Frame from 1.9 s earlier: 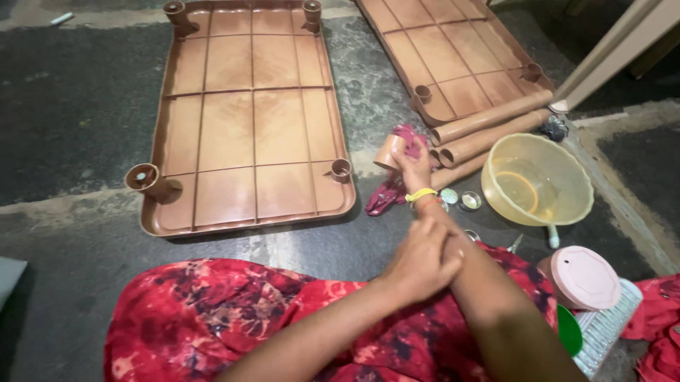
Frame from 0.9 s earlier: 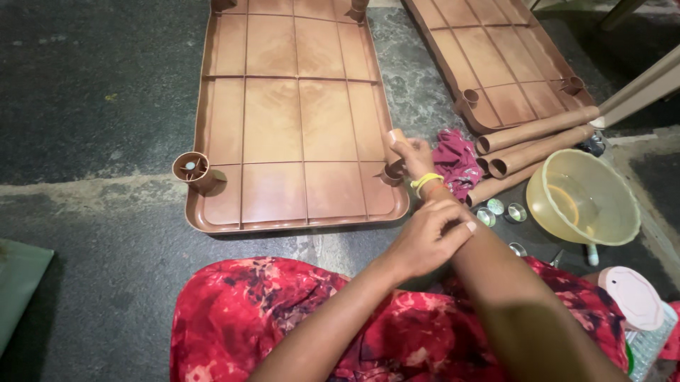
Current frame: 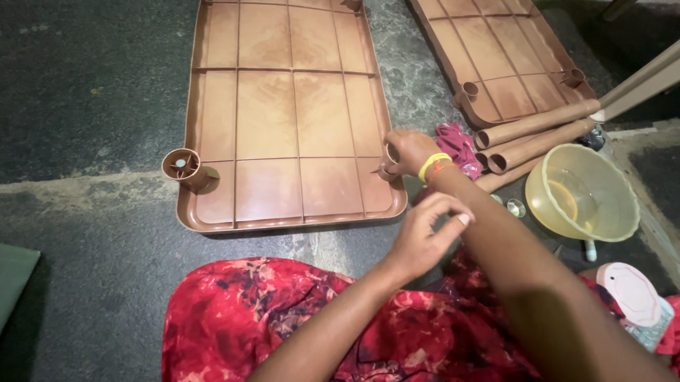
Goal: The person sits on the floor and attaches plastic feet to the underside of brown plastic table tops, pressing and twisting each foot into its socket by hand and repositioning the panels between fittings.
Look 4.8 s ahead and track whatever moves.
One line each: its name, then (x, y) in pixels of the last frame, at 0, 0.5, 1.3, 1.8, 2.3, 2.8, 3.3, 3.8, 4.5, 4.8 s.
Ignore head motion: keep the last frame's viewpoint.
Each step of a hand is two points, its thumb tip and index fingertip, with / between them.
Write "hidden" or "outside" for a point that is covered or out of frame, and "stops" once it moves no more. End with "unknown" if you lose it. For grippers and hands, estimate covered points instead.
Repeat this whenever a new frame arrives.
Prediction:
brown plastic foot: (395, 155) (393, 155) (395, 157) (391, 158) (394, 160) (395, 160) (389, 153) (386, 150) (387, 151) (377, 153)
brown plastic table top with feet: (292, 71) (292, 71) (292, 71) (292, 71) (292, 71) (292, 71) (298, 66) (306, 68) (310, 68) (305, 66)
left hand: (462, 218)/(467, 214) (452, 227)/(461, 214) (393, 216)/(397, 178) (383, 213)/(360, 185) (383, 213)/(361, 185) (380, 205)/(356, 179) (409, 154)/(391, 137) (404, 153)/(393, 135) (408, 151)/(394, 132) (398, 157)/(387, 139)
right hand: (389, 168)/(388, 143) (386, 165)/(390, 142) (391, 174)/(389, 143) (384, 175)/(398, 155) (398, 174)/(387, 144) (389, 181)/(406, 163) (383, 187)/(382, 181) (381, 187)/(382, 191) (386, 188)/(385, 192) (387, 193)/(385, 196)

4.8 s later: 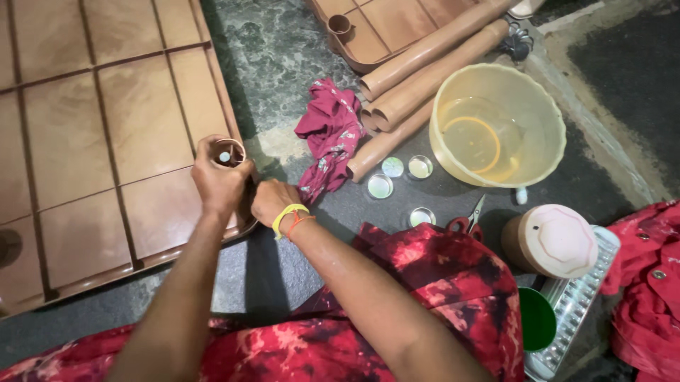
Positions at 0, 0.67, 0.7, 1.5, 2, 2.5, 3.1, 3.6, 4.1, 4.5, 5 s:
brown plastic foot: (226, 157) (232, 157) (232, 157) (245, 159) (238, 162) (239, 170) (233, 160) (229, 160) (235, 159) (225, 157) (230, 159)
brown plastic table top with feet: (96, 68) (88, 56) (88, 56) (88, 56) (88, 56) (88, 56) (88, 56) (88, 56) (105, 50) (100, 58) (115, 55)
left hand: (248, 159)/(225, 140) (257, 211)/(203, 159) (257, 214)/(203, 160) (246, 219)/(205, 162) (246, 220)/(202, 163) (242, 215)/(201, 163) (249, 225)/(205, 164) (245, 219)/(206, 163) (237, 192)/(191, 155) (236, 149)/(216, 145) (252, 152)/(211, 136)
right hand: (259, 201)/(263, 202) (260, 112)/(243, 122) (251, 113)/(233, 124) (263, 132)/(251, 128) (206, 133)/(201, 151) (216, 133)/(212, 140) (214, 155)/(216, 135) (203, 167)/(228, 137) (249, 194)/(267, 175) (230, 193)/(241, 182) (233, 199)/(244, 193)

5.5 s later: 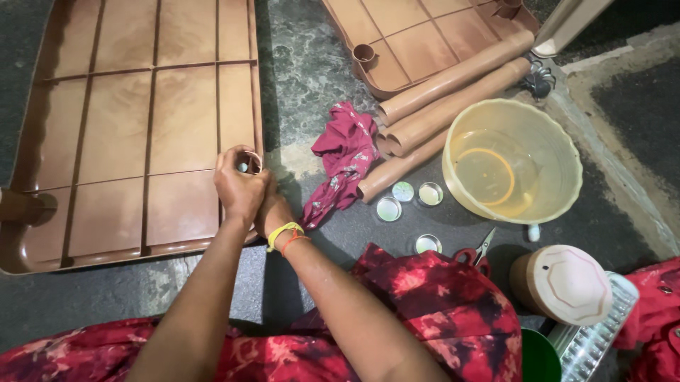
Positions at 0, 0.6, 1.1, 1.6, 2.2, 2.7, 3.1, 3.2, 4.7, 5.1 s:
brown plastic foot: (246, 166) (247, 167) (249, 167) (254, 168) (256, 170) (264, 171) (242, 172) (241, 174) (247, 170) (247, 185)
left hand: (262, 169)/(251, 152) (266, 171)/(242, 151) (264, 176)/(233, 144) (264, 175)/(242, 150) (273, 233)/(230, 173) (273, 232)/(230, 176) (272, 232)/(232, 176) (272, 233)/(232, 176) (272, 230)/(231, 176) (282, 229)/(234, 200)
right hand: (249, 199)/(270, 177) (249, 202)/(260, 203) (258, 207)/(267, 203) (258, 201)/(267, 192) (242, 129)/(228, 134) (247, 132)/(247, 129) (234, 177)/(227, 157) (239, 192)/(223, 169) (234, 178)/(252, 154) (274, 220)/(283, 185)

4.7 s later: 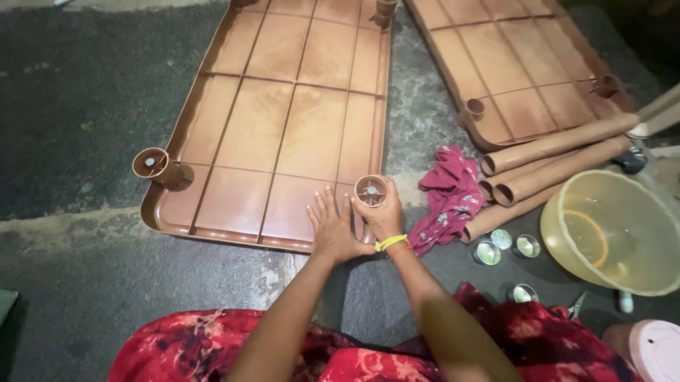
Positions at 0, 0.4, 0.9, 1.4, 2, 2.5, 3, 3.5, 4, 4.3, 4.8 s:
brown plastic foot: (371, 193) (373, 207) (373, 207) (373, 207) (373, 207) (373, 207) (373, 207) (373, 207) (373, 207) (373, 207) (377, 191)
left hand: (375, 253)/(343, 194) (394, 255)/(351, 218) outside/(550, 324) outside/(553, 378) outside (350, 312)/(351, 247) (273, 224)/(260, 172) (357, 323)/(361, 251) outside/(556, 313) (521, 301)/(506, 238) (388, 183)/(374, 183)
right hand: (354, 198)/(372, 179) (386, 244)/(403, 214) (413, 272)/(428, 252) (440, 258)/(457, 252) (435, 246)/(442, 240) (344, 174)/(351, 171) (268, 140)/(275, 140) (298, 172)/(305, 168) (360, 189)/(364, 188) (402, 205)/(409, 202) (382, 205)/(383, 181)

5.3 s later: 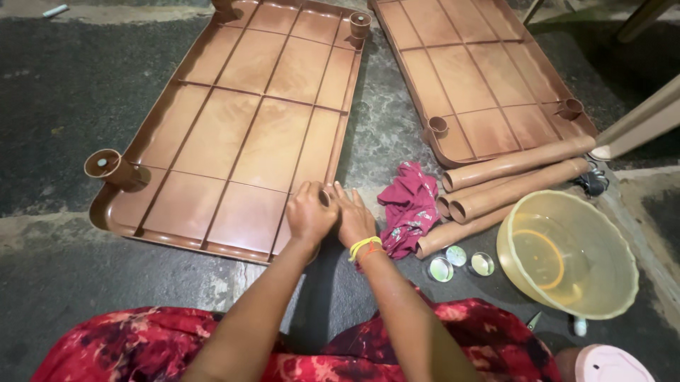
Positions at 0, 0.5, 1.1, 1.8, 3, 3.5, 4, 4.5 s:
brown plastic foot: (322, 198) (308, 209) (307, 215) (304, 214) (300, 216) (301, 210) (307, 213) (308, 209)
left hand: (330, 195)/(323, 190) (317, 248)/(283, 192) (320, 245)/(293, 198) (316, 241)/(286, 194) (293, 228)/(281, 195) (320, 215)/(302, 196) (321, 222)/(308, 201) (318, 212)/(306, 198)
right hand: (337, 212)/(328, 186) (318, 180)/(305, 178) (301, 178)/(291, 186) (288, 199)/(291, 196) (300, 244)/(326, 220) (289, 246)/(311, 231) (297, 247)/(300, 237) (287, 249)/(287, 237)

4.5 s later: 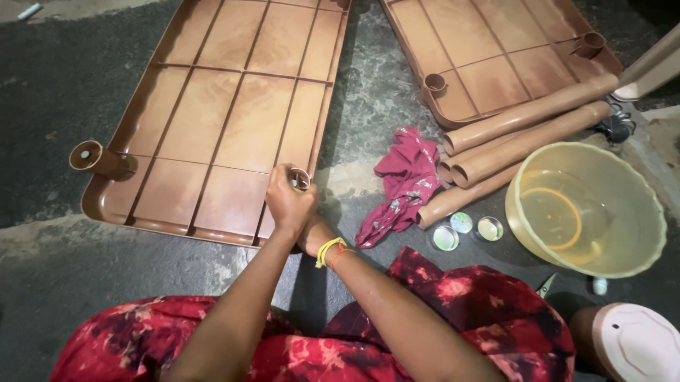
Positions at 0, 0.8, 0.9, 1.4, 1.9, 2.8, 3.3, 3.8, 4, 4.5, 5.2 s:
left hand: (308, 184)/(294, 170) (314, 182)/(292, 169) (312, 181)/(293, 168) (314, 205)/(276, 152) (313, 228)/(268, 183) (310, 218)/(274, 182) (310, 218)/(273, 181) (310, 220)/(273, 183) (311, 222)/(273, 183) (304, 210)/(276, 178) (311, 222)/(275, 186)
right hand: (282, 224)/(282, 213) (289, 224)/(289, 210) (287, 224)/(286, 211) (304, 220)/(307, 216) (284, 150)/(268, 167) (286, 173)/(287, 161) (296, 205)/(288, 176) (288, 206)/(296, 159) (278, 201)/(300, 164) (280, 193)/(303, 173) (282, 206)/(300, 169)

